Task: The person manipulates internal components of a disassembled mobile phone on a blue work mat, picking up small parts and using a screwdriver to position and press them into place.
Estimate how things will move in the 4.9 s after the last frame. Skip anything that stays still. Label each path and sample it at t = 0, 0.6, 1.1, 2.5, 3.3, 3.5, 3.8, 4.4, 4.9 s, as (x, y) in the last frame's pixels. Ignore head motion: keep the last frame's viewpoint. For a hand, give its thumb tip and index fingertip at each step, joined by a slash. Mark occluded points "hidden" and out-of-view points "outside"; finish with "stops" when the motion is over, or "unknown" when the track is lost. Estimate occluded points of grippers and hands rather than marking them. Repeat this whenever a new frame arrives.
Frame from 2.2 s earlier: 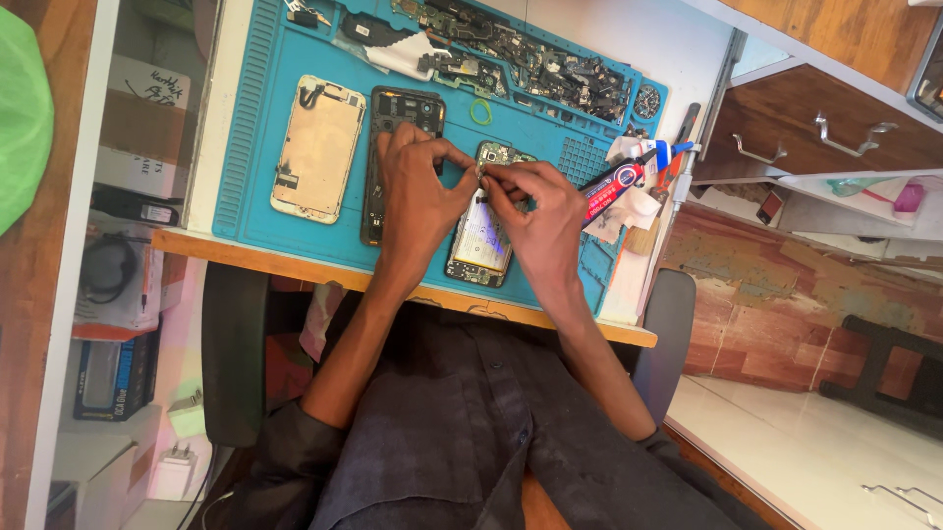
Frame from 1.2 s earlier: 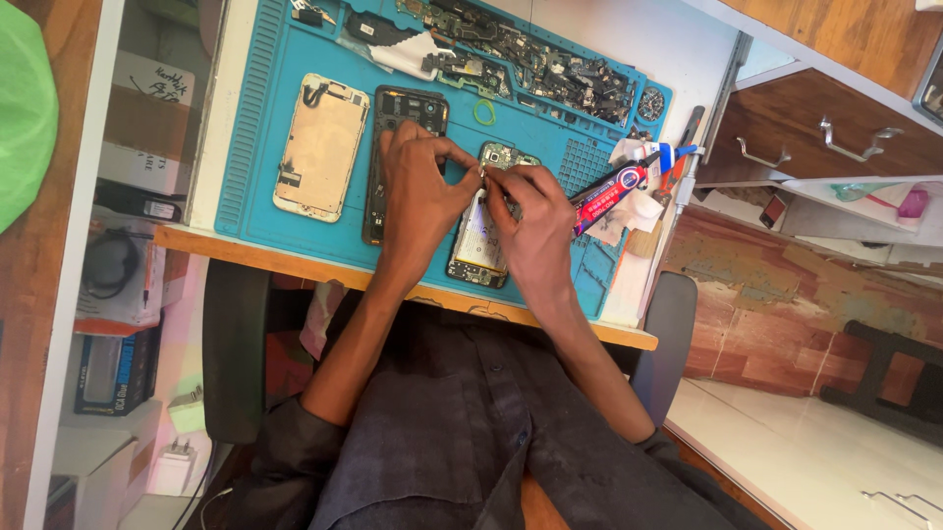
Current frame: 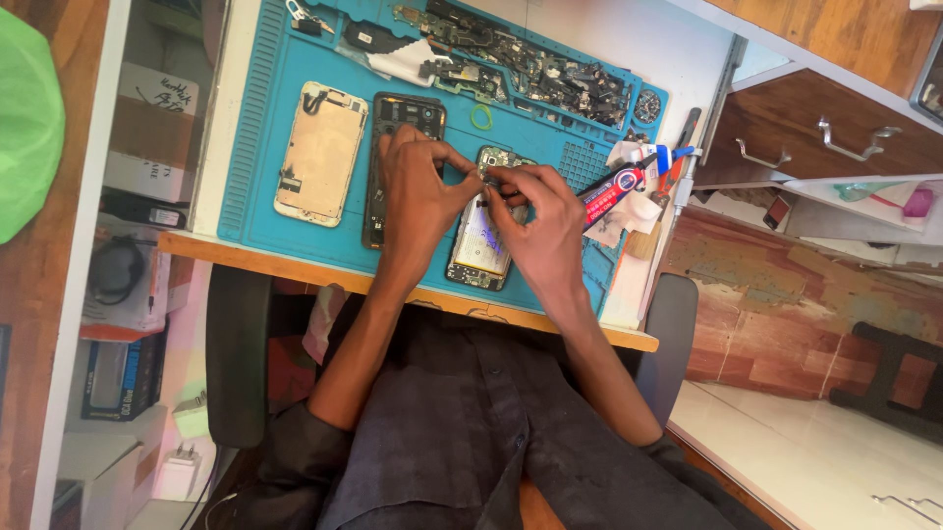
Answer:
left hand: (476, 177)/(466, 171) (476, 178)/(469, 171) (476, 178)/(465, 173) (500, 194)/(502, 179) (498, 199)/(501, 175) (502, 193)/(505, 180) (492, 191)/(500, 181) stops
right hand: (491, 194)/(493, 166) (490, 224)/(491, 202) (489, 225)/(488, 209) (520, 193)/(521, 181) (512, 189)/(516, 187) (518, 186)/(519, 184) (528, 184)/(530, 176) (516, 186)/(527, 176) (515, 187)/(529, 180)

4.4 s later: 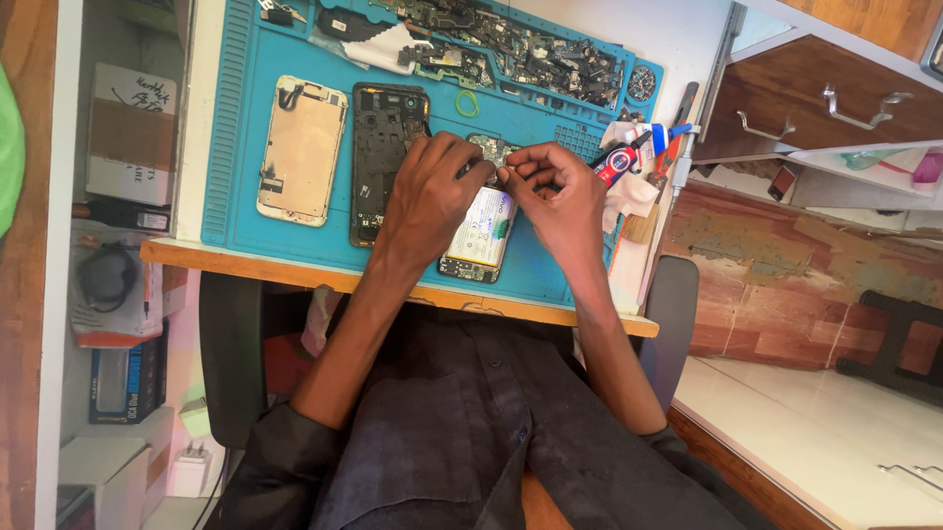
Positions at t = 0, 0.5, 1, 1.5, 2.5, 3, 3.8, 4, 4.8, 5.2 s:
left hand: (477, 180)/(486, 167) (473, 182)/(485, 169) (474, 181)/(478, 153) (448, 163)/(472, 150) (459, 167)/(473, 148) (459, 180)/(479, 166) (469, 184)/(483, 171) (474, 188)/(488, 176) (470, 194)/(495, 167) (472, 193)/(494, 169)
right hand: (501, 174)/(512, 163) (500, 175)/(514, 166) (503, 176)/(513, 167) (486, 181)/(510, 166) (484, 170)/(506, 156) (513, 179)/(526, 155) (501, 184)/(528, 157) (501, 182)/(529, 157) (508, 157)/(528, 151) (517, 152)/(528, 144)

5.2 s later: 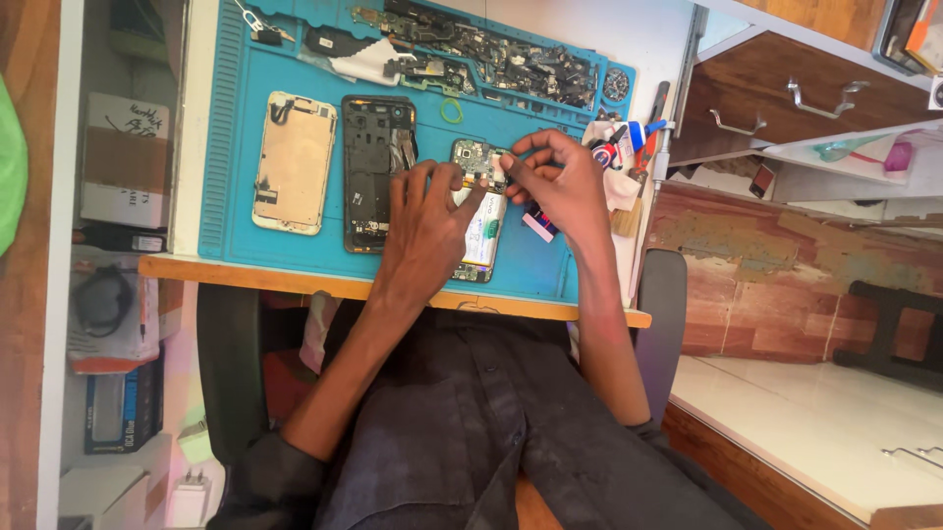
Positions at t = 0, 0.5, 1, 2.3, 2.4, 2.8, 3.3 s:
opened phone with exposed white battery and circuit board: (477, 211) (477, 211) (477, 211) (473, 214) (475, 212) (473, 213) (484, 187)
left hand: (464, 204)/(483, 179) (456, 207)/(484, 180) (456, 213)/(469, 184) (466, 226)/(450, 159) (452, 225)/(447, 159) (425, 194)/(436, 156) (491, 222)/(424, 125)
right hand: (505, 161)/(515, 153) (498, 183)/(512, 154) (497, 183)/(515, 155) (481, 226)/(508, 169) (471, 238)/(496, 188) (437, 261)/(491, 187) (507, 223)/(508, 182)

